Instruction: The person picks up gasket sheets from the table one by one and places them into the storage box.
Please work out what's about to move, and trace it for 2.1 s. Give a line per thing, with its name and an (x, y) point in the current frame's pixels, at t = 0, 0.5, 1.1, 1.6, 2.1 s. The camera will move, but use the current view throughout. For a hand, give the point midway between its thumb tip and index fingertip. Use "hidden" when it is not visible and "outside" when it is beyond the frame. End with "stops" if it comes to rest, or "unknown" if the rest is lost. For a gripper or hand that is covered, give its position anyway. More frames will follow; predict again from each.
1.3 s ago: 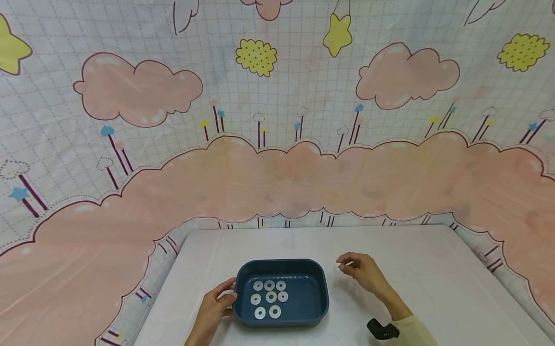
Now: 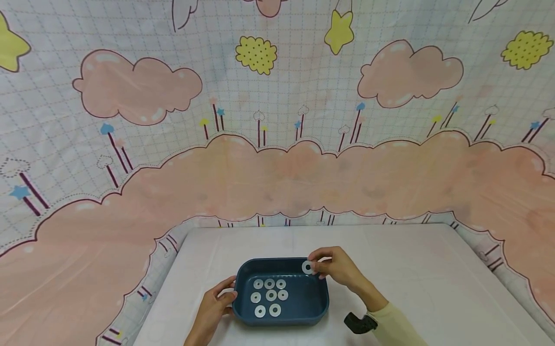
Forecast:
white ring gasket: (308, 267) (296, 278) (288, 290) (285, 304) (287, 310)
right hand: (303, 263) (291, 273) (283, 285) (281, 299) (284, 304)

